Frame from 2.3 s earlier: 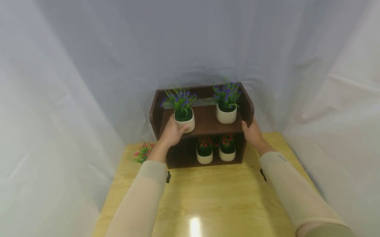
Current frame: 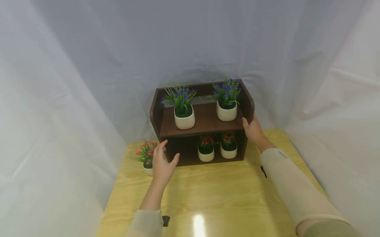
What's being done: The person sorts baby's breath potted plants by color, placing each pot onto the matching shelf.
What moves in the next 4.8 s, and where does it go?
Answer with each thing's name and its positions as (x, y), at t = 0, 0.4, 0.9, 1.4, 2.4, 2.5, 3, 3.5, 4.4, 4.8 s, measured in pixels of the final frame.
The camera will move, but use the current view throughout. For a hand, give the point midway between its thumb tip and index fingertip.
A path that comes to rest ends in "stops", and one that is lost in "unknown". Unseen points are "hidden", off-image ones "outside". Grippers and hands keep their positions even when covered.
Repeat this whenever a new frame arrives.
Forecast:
pink-red flowers in white pot: (149, 159) (149, 159) (149, 159) (149, 159) (153, 154) (153, 153) (154, 153) (155, 154) (157, 160) (159, 166)
left hand: (169, 146) (162, 162) (152, 173) (148, 172) (151, 162) (151, 162) (149, 160) (149, 161) (150, 165) (153, 171)

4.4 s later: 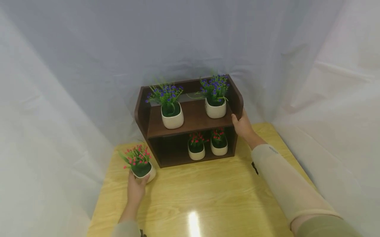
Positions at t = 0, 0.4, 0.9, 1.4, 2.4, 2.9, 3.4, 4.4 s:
pink-red flowers in white pot: (141, 166) (144, 172) (155, 176) (168, 175) (174, 163) (173, 160) (173, 156) (173, 151)
left hand: (139, 168) (142, 174) (151, 179) (162, 177) (167, 165) (167, 161) (168, 157) (168, 154)

